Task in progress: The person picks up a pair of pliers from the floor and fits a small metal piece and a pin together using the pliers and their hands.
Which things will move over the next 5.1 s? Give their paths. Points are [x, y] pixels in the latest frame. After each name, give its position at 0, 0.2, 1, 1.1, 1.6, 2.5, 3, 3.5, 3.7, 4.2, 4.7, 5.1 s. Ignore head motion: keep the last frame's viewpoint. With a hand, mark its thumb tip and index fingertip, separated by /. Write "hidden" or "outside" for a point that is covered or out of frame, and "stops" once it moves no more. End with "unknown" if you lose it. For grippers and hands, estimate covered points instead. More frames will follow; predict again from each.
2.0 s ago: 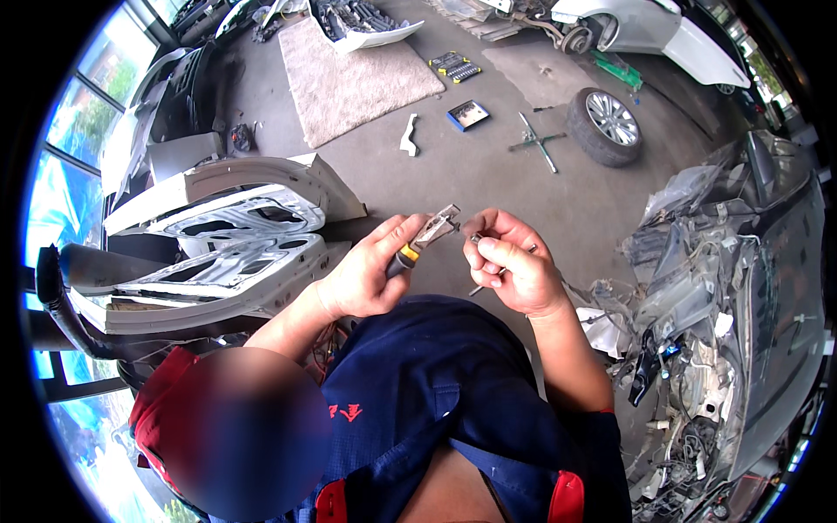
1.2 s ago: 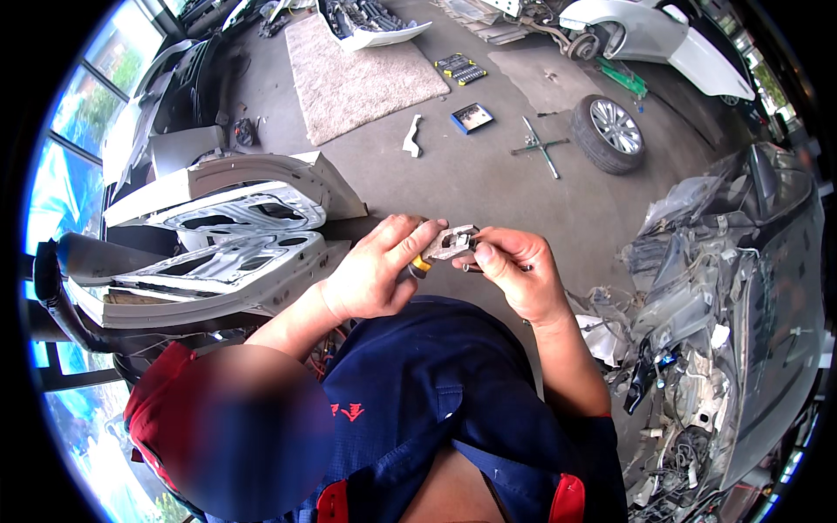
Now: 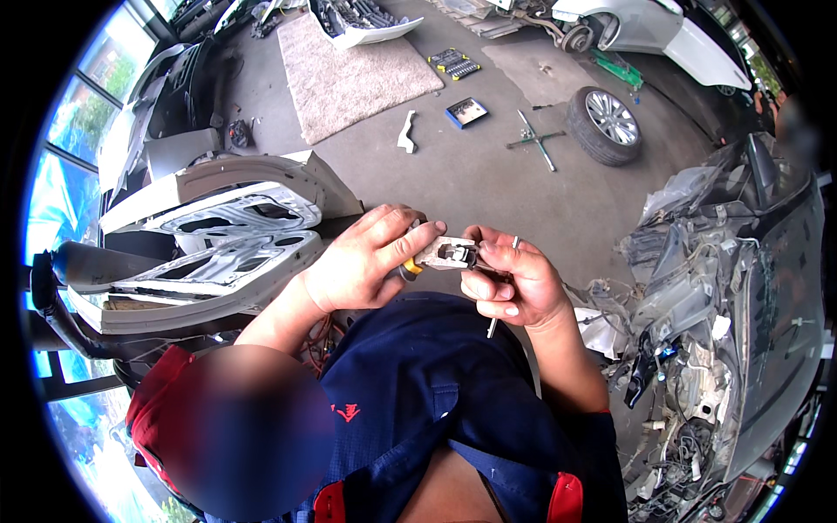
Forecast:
small metal clip with bolt: [467, 255] [466, 261] [473, 266] [473, 265] [470, 244] [473, 245] [474, 256] [478, 263] stops
left hand: [389, 273]/[438, 222] [390, 268]/[440, 225] [405, 274]/[454, 228] [404, 276]/[454, 229] [404, 283]/[446, 226] [397, 282]/[440, 227] [404, 280]/[452, 227] [411, 271]/[455, 222] [414, 272]/[456, 223] [411, 263]/[447, 218] stops
right hand: [490, 244]/[472, 246] [485, 259]/[467, 261] [489, 261]/[469, 256] [489, 260]/[471, 254] [471, 263]/[483, 248] [487, 252]/[463, 269] [490, 252]/[468, 278] [489, 258]/[469, 281] [492, 257]/[472, 278] [500, 256]/[481, 279] [494, 258]/[479, 284] [490, 260]/[472, 278]

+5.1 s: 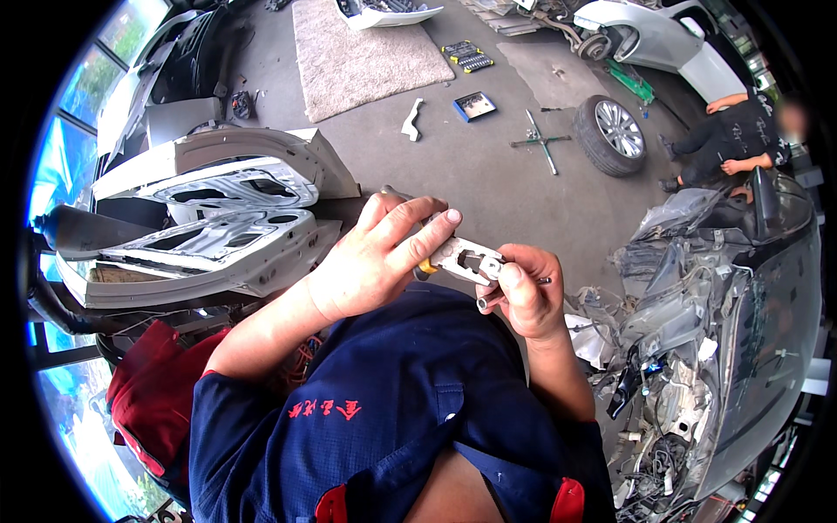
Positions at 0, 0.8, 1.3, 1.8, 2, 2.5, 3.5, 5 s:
yellow and black handled pliers: [435, 255] [429, 258] [427, 257] [419, 244] [417, 246] [425, 242] [403, 244] [408, 248]
small T-handle socket wrench: [505, 293] [503, 294] [502, 287] [510, 273] [502, 285] [508, 246] [484, 253] [481, 280]
small metal clip with bolt: [492, 268] [489, 262] [485, 254] [471, 231] [471, 236] [467, 219] [443, 231] [456, 237]
left hand: [412, 259]/[459, 213] [409, 267]/[442, 224] [400, 276]/[439, 223] [397, 276]/[431, 220] [397, 265]/[430, 213] [403, 273]/[432, 221] [385, 263]/[409, 212] [385, 261]/[417, 215]
right hand: [502, 265]/[480, 281] [507, 264]/[479, 285] [491, 264]/[477, 273] [493, 249]/[483, 236] [498, 247]/[487, 241] [478, 239]/[482, 229] [494, 256]/[476, 219] [476, 234]/[453, 263]

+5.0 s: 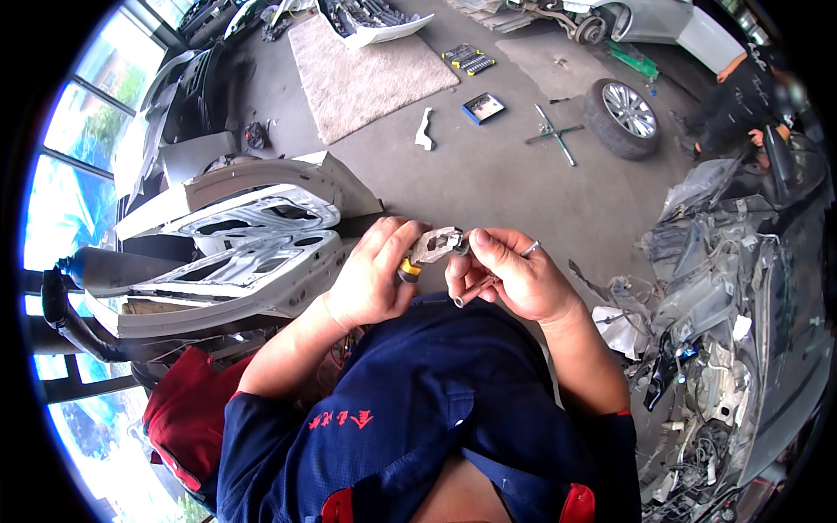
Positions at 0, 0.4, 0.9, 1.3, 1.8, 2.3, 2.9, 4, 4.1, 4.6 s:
small T-handle socket wrench: [487, 281] [488, 270] [490, 290] [485, 301] [488, 293] [482, 290] [486, 283] [496, 283] [497, 283] [477, 291]
small metal clip with bolt: [460, 242] [456, 242] [455, 254] [456, 270] [459, 260] [456, 257] [453, 254] [455, 247] stops
left hand: [398, 272]/[422, 225] [403, 272]/[420, 220] [406, 268]/[425, 224] [414, 262]/[428, 229] [416, 267]/[429, 227] [409, 270]/[423, 226] [405, 270]/[420, 227] [406, 276]/[425, 230] stops
right hand: [476, 236]/[457, 267] [468, 238]/[453, 255] [476, 244]/[450, 286] [471, 247]/[470, 304] [480, 243]/[458, 275] [462, 260]/[450, 269] [450, 273]/[465, 271] [459, 260]/[473, 249] [460, 259]/[473, 248] [466, 253]/[468, 260]

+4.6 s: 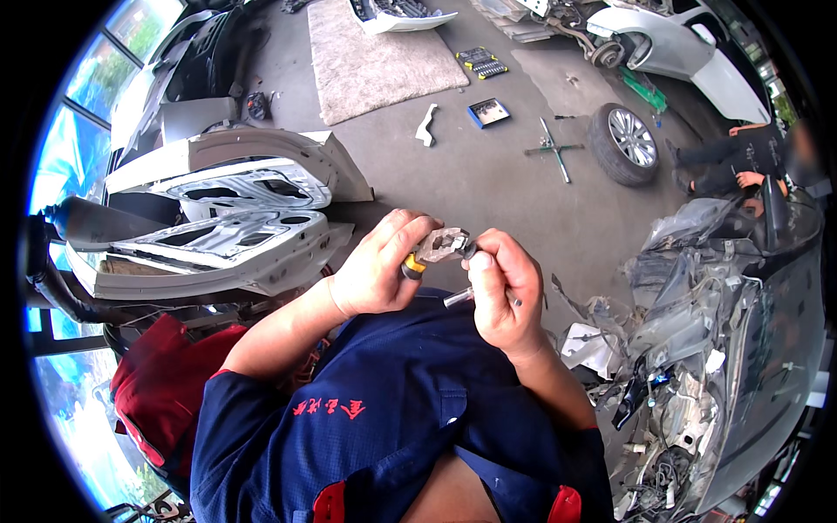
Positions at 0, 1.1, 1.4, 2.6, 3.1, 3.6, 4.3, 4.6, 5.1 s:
yellow and black handled pliers: [421, 254] [418, 244] [413, 226] [413, 245] [409, 244] [449, 249] [549, 222] [560, 153] [548, 98]
small T-handle socket wrench: [477, 293] [489, 289] [502, 241] [478, 254] [474, 254] [522, 267] [596, 248] [606, 172] [588, 117]
small metal clip with bolt: [464, 246] [452, 223] [445, 192] [449, 222] [440, 220] [484, 227] [580, 217] [590, 149] [573, 101]
left hand: [407, 268]/[435, 224] [404, 267]/[430, 223] [405, 261]/[433, 212] [401, 271]/[419, 219] [394, 268]/[413, 215] [434, 267]/[462, 224] [532, 231]/[563, 202] [542, 160]/[572, 141] [532, 101]/[559, 90]
right hand: [472, 254]/[472, 262] [480, 244]/[465, 275] [495, 237]/[484, 212] [494, 246]/[500, 216] [477, 254]/[487, 225] [522, 277]/[509, 256] [613, 250]/[604, 229] [606, 180]/[604, 167] [598, 114]/[590, 113]

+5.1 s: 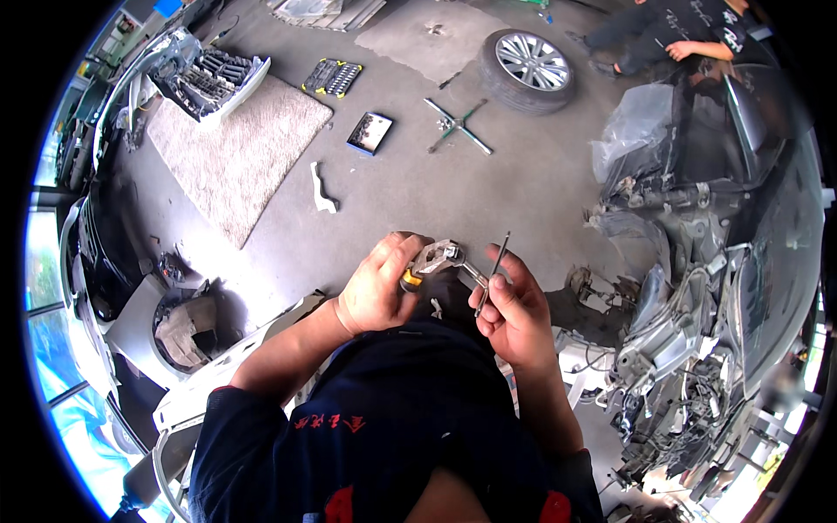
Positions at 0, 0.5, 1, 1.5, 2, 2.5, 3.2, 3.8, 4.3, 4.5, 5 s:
yellow and black handled pliers: [418, 268] [393, 136] [383, 50] [352, 21] [366, 15] [373, 15] [383, 8] [375, 14] stops
small T-handle socket wrench: [485, 281] [449, 115] [434, 39] outside outside outside outside [409, 4] [405, 1] stops
small metal clip with bolt: [454, 254] [414, 104] [410, 31] outside outside outside outside outside outside outside outside
left hand: [402, 283]/[427, 245] [385, 160]/[394, 111] [376, 69]/[387, 27] [342, 40]/[361, 6] [355, 32]/outside [364, 31]/[382, 1] [373, 25]/outside [363, 34]/[385, 0] stops
right hand: [499, 276]/[486, 256] [454, 131]/[448, 109] [443, 31]/[415, 39] [380, 2]/outside outside/[389, 9] outside/[403, 0] outside [422, 0]/[398, 8] [401, 5]/outside outside outside/[409, 3]

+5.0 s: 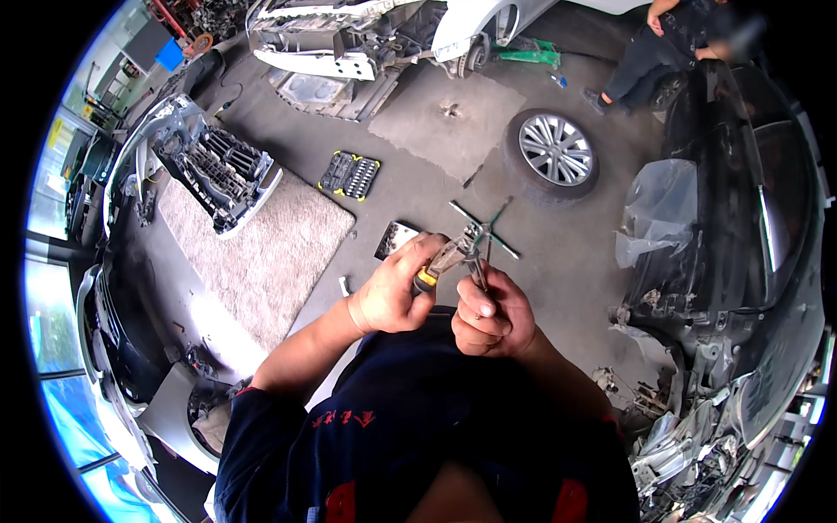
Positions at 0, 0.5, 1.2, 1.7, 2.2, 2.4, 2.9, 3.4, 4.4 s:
yellow and black handled pliers: [433, 269] [420, 243] [426, 248] [427, 286] [425, 251] [426, 246] [427, 278] [423, 252] [434, 238]
small T-handle socket wrench: [481, 277] [492, 252] [481, 242] [483, 301] [486, 249] [482, 241] [484, 286] [479, 250] [478, 229]
small metal clip with bolt: [467, 246] [439, 200] [444, 204] [466, 270] [450, 207] [448, 203] [464, 255] [445, 212] [451, 200]
left hand: [421, 286]/[443, 239] [421, 282]/[436, 234] [420, 281]/[424, 226] [417, 294]/[445, 254] [418, 283]/[438, 229] [422, 281]/[434, 226] [415, 291]/[437, 245] [415, 281]/[433, 235] [436, 281]/[434, 231]
right hand: [490, 256]/[490, 309] [474, 252]/[476, 255] [464, 232]/[479, 234] [493, 280]/[507, 333] [470, 246]/[488, 257] [468, 235]/[491, 245] [485, 256]/[499, 313] [462, 244]/[483, 254] [468, 228]/[484, 230]

